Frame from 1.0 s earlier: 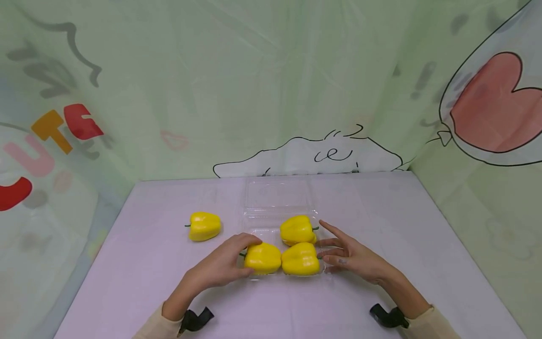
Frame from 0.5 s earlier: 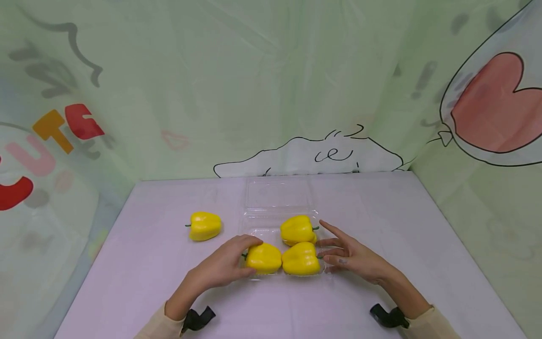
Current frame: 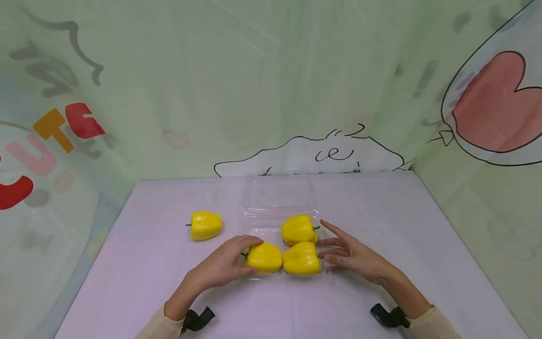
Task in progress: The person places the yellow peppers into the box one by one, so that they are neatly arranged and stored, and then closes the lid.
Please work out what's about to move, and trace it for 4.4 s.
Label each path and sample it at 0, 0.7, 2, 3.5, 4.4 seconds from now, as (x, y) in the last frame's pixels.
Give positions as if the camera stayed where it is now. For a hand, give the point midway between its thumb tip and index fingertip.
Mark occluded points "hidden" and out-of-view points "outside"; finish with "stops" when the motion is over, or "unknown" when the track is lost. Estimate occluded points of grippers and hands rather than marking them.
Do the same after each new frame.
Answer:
left hand: (272, 256) (273, 255) (206, 217) (210, 222) (210, 221)

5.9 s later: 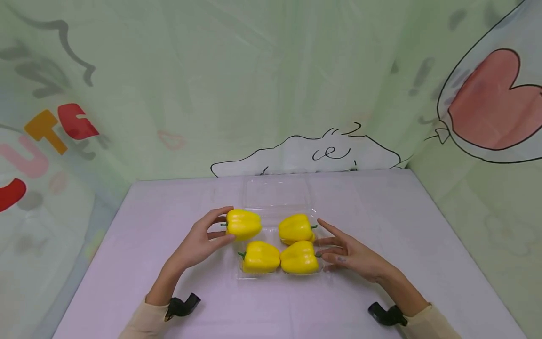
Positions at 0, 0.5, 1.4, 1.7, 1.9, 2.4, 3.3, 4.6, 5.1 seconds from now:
yellow bell pepper: (243, 224) (253, 225) (259, 225) (260, 226) stops
left hand: (248, 222) (257, 223) (264, 222) (265, 223) stops

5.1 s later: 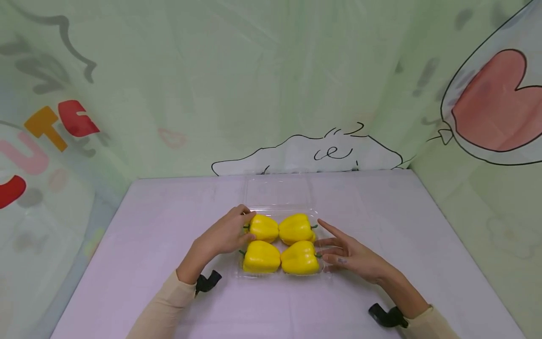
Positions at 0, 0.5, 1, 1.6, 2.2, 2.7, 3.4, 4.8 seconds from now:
left hand: (269, 225) (268, 225) (268, 226) (268, 226) (264, 209) (246, 193) (251, 189) (253, 185)

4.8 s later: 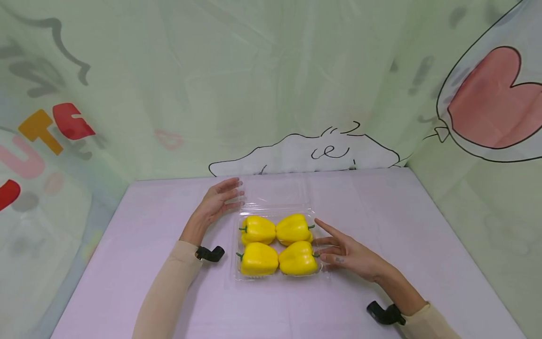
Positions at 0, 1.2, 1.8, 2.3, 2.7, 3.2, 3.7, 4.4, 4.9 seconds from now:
left hand: (251, 185) (244, 189) (238, 208) (242, 238) (250, 255) (248, 254) (247, 274) stops

